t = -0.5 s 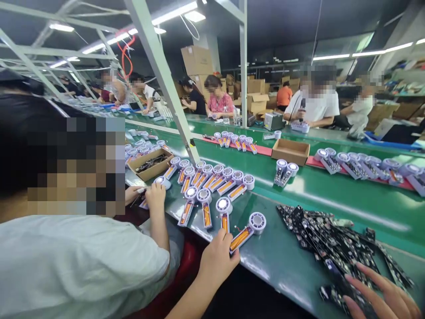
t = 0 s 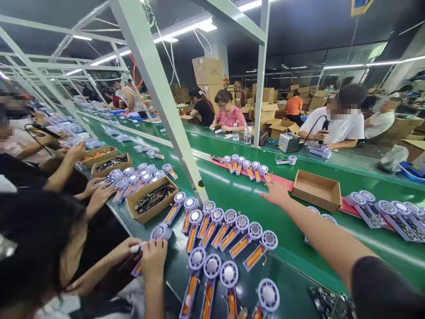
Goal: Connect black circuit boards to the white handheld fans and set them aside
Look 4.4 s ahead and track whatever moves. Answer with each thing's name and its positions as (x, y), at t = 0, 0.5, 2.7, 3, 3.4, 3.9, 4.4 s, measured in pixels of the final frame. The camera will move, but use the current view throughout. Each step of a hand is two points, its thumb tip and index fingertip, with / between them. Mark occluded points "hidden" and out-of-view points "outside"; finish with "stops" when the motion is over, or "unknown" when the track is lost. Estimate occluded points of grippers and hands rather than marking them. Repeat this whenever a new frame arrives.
bunch of white handheld fans: (234, 164) (234, 164) hidden (237, 260) outside outside (282, 302)
white handheld fan with orange battery: (248, 169) (248, 169) (267, 166) (307, 221) outside hidden outside
white handheld fan with orange battery: (256, 170) (256, 170) (272, 158) (318, 208) (397, 302) outside outside
white handheld fan with orange battery: (265, 174) (263, 170) (278, 151) (336, 195) outside outside outside
left hand: (182, 252)/(184, 257) (254, 215)/(260, 207) unknown
right hand: (259, 195)/(265, 186) (247, 177)/(257, 171) (272, 154)/(269, 159) (337, 216)/(315, 201) outside/(393, 307) unknown

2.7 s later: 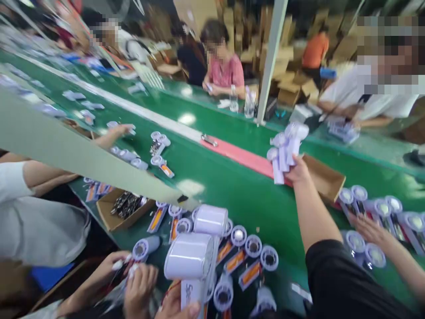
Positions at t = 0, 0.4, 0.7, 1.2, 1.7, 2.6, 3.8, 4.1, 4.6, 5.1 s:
white handheld fan with orange battery: (275, 165) (337, 309) outside outside outside outside outside stops
white handheld fan with orange battery: (283, 152) (356, 282) outside outside outside outside stops
white handheld fan with orange battery: (294, 144) (405, 288) hidden outside outside outside outside outside outside outside
right hand: (285, 149)/(278, 152) outside/(346, 254) unknown

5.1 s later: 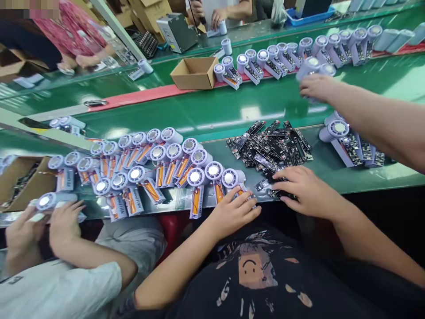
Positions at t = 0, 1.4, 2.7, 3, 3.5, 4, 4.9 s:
white handheld fan with orange battery: (233, 183) (240, 176) (231, 193) stops
black circuit board: (267, 187) (241, 209) (231, 199) (238, 202) (215, 216) (220, 205) (221, 205)
left hand: (253, 210)/(258, 208) (246, 218)/(242, 198) (230, 204)/(231, 201) (226, 203)/(231, 199) (215, 218)/(213, 217) (218, 210)/(224, 197) (218, 210)/(225, 196)
right hand: (280, 190)/(271, 185) (250, 202)/(246, 195) (238, 202)/(234, 201) (237, 198)/(231, 201) (231, 198)/(229, 201) (228, 198)/(231, 204) (246, 199)/(242, 195)

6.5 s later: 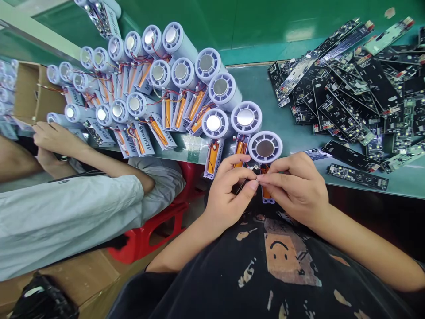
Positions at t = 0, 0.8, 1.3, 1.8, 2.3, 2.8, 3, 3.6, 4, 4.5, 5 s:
left hand: (256, 180)/(257, 183) (256, 179)/(256, 184) (253, 180)/(257, 166) (254, 184)/(259, 169) (256, 182)/(257, 168) (256, 186)/(263, 170) stops
right hand: (263, 179)/(256, 182) (263, 178)/(260, 179) (267, 169)/(266, 174) (266, 168)/(264, 174) (270, 168)/(266, 175) (270, 169)/(269, 180) (271, 170)/(270, 181) (269, 169)/(270, 179) (268, 169)/(270, 180) (268, 169)/(272, 183) (273, 169)/(269, 174)

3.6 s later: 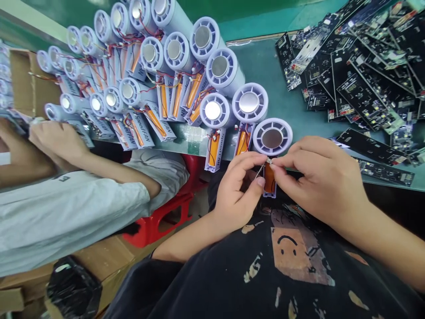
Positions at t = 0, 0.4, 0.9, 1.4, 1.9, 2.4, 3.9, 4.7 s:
right hand: (274, 162)/(274, 173) (273, 162)/(275, 174) (273, 162)/(277, 178) (278, 163)/(273, 168) (278, 163)/(276, 171) (284, 165)/(281, 169) (286, 163)/(282, 171) (281, 160)/(273, 170)

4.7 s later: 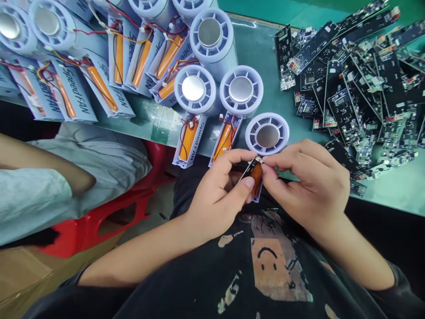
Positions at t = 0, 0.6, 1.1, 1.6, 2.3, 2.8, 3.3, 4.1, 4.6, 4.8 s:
white handheld fan with orange battery: (264, 152) (264, 152) (264, 152) (264, 152) (264, 152) (264, 152) (264, 152) (265, 162) stops
black circuit board: (249, 171) (245, 176) (250, 175) (246, 171) (243, 172) (244, 172) (246, 181) (246, 170) (269, 185) (274, 185)
left hand: (253, 177)/(257, 158) (251, 182)/(264, 162) (252, 180)/(264, 164) (247, 177)/(255, 159) (253, 173)/(253, 177) (248, 176)/(260, 161) (244, 175)/(262, 164) (254, 177)/(263, 157) (249, 222)/(257, 150) (245, 184)/(255, 161)
right hand: (269, 163)/(261, 173) (268, 166)/(260, 176) (269, 162)/(259, 171) (288, 165)/(279, 163) (262, 175)/(257, 175) (268, 165)/(262, 170) (273, 164)/(265, 174) (278, 154)/(275, 146) (256, 188)/(262, 189) (267, 187)/(261, 182)

